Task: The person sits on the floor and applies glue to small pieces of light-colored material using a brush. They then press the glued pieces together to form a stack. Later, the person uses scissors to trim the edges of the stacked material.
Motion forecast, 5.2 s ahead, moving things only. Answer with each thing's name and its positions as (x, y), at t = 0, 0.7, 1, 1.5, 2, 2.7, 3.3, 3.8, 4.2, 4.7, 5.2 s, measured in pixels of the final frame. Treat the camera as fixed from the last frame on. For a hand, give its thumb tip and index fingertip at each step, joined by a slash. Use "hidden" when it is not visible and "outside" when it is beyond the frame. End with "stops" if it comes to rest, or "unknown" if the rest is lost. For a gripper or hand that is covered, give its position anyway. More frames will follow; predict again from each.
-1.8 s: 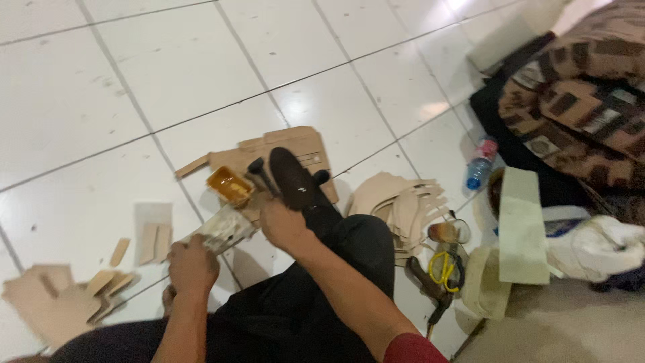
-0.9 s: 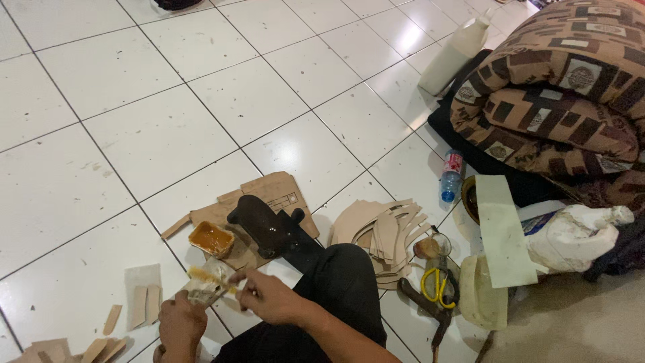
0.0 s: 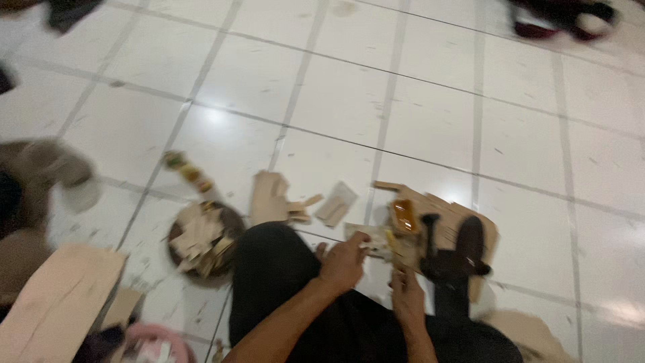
yellow glue brush: (393, 249) (393, 253) (392, 252) (392, 251) (390, 253) (391, 254) (389, 254) (397, 250) (399, 249) (385, 247) (371, 248)
small beige strip: hidden hidden hidden hidden hidden hidden (190, 227) (330, 224) (376, 240) (378, 235) (372, 234)
left hand: (363, 253)/(369, 242) (255, 249)/(250, 233) (153, 257)/(153, 250) (178, 249)/(176, 242) (203, 234)/(197, 229) (192, 237)/(189, 236) (189, 234)/(185, 229) (328, 221)/(332, 204) (369, 237)/(370, 234) (366, 237)/(364, 232) (357, 237)/(356, 232)
right hand: (395, 275)/(394, 266) (394, 271)/(397, 265) (394, 272)/(396, 273) (394, 272)/(396, 272) (391, 273)/(393, 272) (392, 275)/(392, 270) (394, 275)/(394, 271) (401, 270)/(400, 266) (407, 270)/(402, 269) (392, 263)/(390, 264) (382, 266)/(381, 269)

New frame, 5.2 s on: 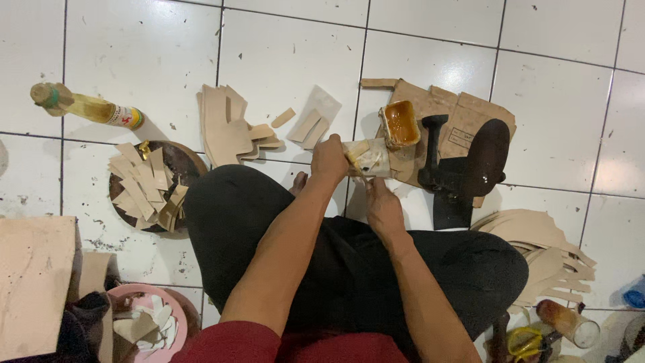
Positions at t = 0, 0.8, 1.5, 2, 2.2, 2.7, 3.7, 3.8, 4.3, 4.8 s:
yellow glue brush: (358, 167) (374, 166) (361, 169) (364, 168) (389, 156) (405, 135) (357, 169) (357, 171) (352, 172) (377, 155)
right hand: (371, 187)/(371, 189) (383, 185)/(384, 189) (376, 186)/(376, 188) (379, 185)/(379, 185) (398, 182)/(398, 179) (420, 149)/(414, 157) (375, 186)/(376, 189) (373, 188)/(375, 190) (370, 188)/(371, 191) (388, 179)/(388, 175)

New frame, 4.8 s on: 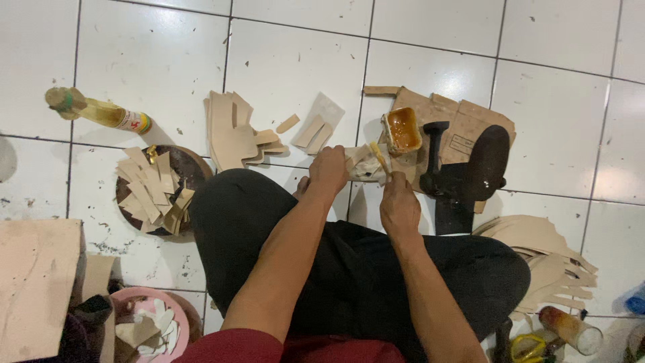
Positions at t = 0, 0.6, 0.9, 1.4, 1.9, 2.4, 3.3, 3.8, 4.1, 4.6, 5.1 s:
yellow glue brush: (381, 159) (411, 154) (417, 159) (413, 157) (413, 166) stops
small beige strip: (358, 155) (359, 153) (359, 153) (361, 157) (368, 179) (370, 178) (372, 175) (366, 167) (373, 168) (389, 173) (383, 176)
white sheet with beige strips: (317, 124) (317, 124) (317, 124) (317, 124) (317, 124) (317, 124) (317, 124) (317, 124) (320, 119) (314, 115) (349, 185)
left hand: (342, 166)/(340, 159) (347, 173)/(337, 160) (346, 174)/(340, 163) (352, 172)/(349, 164) (359, 177)/(359, 167) (363, 178)/(363, 166) (363, 179)/(360, 164) (321, 148)/(306, 120) (316, 145)/(298, 118) (317, 135)/(309, 131) (338, 181)/(325, 166)
right hand: (392, 183)/(392, 179) (413, 181)/(419, 172) (414, 187)/(420, 178) (407, 184)/(416, 177) (369, 186)/(383, 175) (368, 185)/(370, 180) (383, 187)/(388, 180) (376, 181)/(378, 181) (381, 181)/(382, 182) (395, 189)/(397, 189) (387, 186)/(389, 188)

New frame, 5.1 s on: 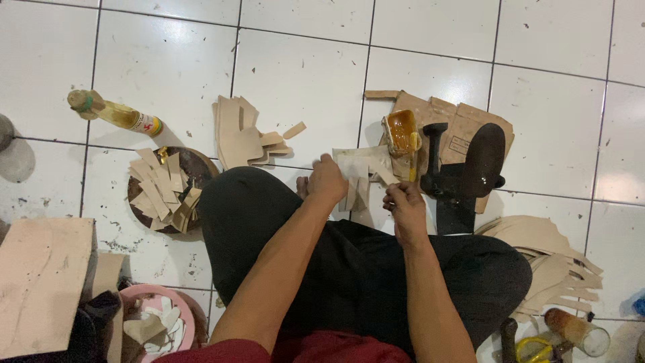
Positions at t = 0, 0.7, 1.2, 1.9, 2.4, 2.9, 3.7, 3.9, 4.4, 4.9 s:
small beige strip: (386, 175) (354, 167) (354, 166) (353, 166) (354, 166) (353, 166) (367, 175) (367, 175) (366, 173) (356, 168)
white sheet with beige strips: (353, 185) (352, 190) (351, 190) (352, 191) (352, 189) (352, 190) (366, 197) (366, 197) (356, 192) (349, 184)
left hand: (342, 181)/(329, 166) (340, 167)/(338, 170) (339, 168)/(337, 170) (336, 168)/(336, 168) (337, 167)/(337, 170) (335, 168)/(339, 173) (354, 192)/(359, 167) (362, 179)/(362, 170) (349, 174)/(355, 153) (346, 175)/(345, 150)
right hand: (390, 186)/(392, 187) (368, 176)/(368, 177) (370, 176)/(370, 177) (370, 176)/(368, 177) (373, 175)/(370, 176) (371, 171)/(375, 175) (379, 177)/(381, 179) (373, 192)/(380, 184) (374, 195)/(376, 192) (368, 202)/(370, 190)

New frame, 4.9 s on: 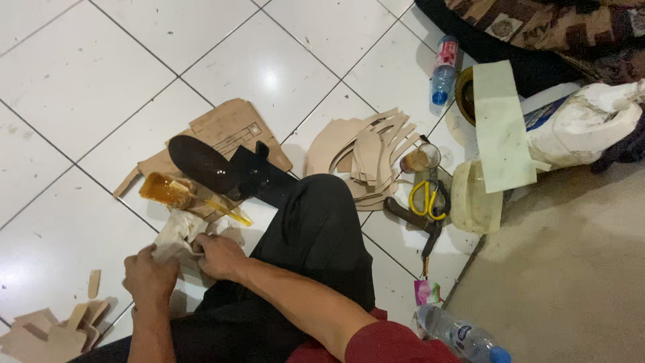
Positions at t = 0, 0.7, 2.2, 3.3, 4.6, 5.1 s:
small beige strip: (170, 250) (162, 244) (146, 274) (143, 260) (146, 284) (156, 279)
white sheet with beige strips: (181, 264) (182, 266) (168, 282) (163, 275) (175, 289) (183, 285)
long pale green sheet: (502, 126) (502, 126) (482, 107) (423, 104) (451, 138) (471, 70)
left hand: (172, 261)/(152, 247) (172, 247)/(170, 234) (165, 268)/(161, 268) (151, 281)/(145, 252) (137, 278)/(134, 276) (147, 278)/(144, 272)
right hand: (205, 260)/(200, 250) (190, 260)/(213, 263) (478, 136)/(495, 130) (457, 146)/(477, 122) (515, 172)/(526, 159) (510, 128)/(532, 135)

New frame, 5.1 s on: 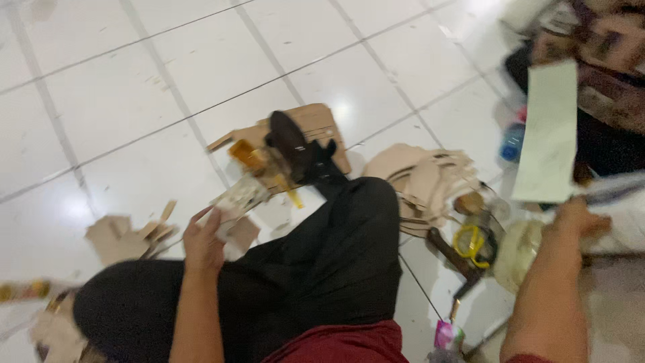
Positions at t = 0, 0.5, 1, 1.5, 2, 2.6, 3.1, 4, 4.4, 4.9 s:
small beige strip: (220, 215) (228, 217) (249, 225) (251, 226) (246, 213) (227, 223) (238, 242) (232, 237) (218, 238) (214, 238)
white sheet with beige strips: (237, 229) (247, 234) (256, 244) (254, 241) (253, 238) (240, 242) (254, 251) (246, 244) (237, 245) (230, 243)
long pale green sheet: (548, 133) (495, 176) stops
left hand: (215, 210)/(213, 207) (227, 211)/(224, 208) (250, 226)/(248, 228) (233, 221)/(240, 230) (229, 221)/(241, 236) (214, 227)/(212, 233) (246, 244)/(231, 230) (232, 238)/(221, 230) (222, 242)/(217, 229) (214, 243)/(211, 230)
right hand: (579, 199)/(604, 212) (354, 195)/(350, 187) (256, 222)/(265, 226) (269, 222)/(271, 223) (267, 239)/(264, 233) (266, 251)/(260, 244) (278, 265)/(278, 250) (478, 250)/(497, 246) (483, 250)/(487, 261) (447, 237)/(455, 246)

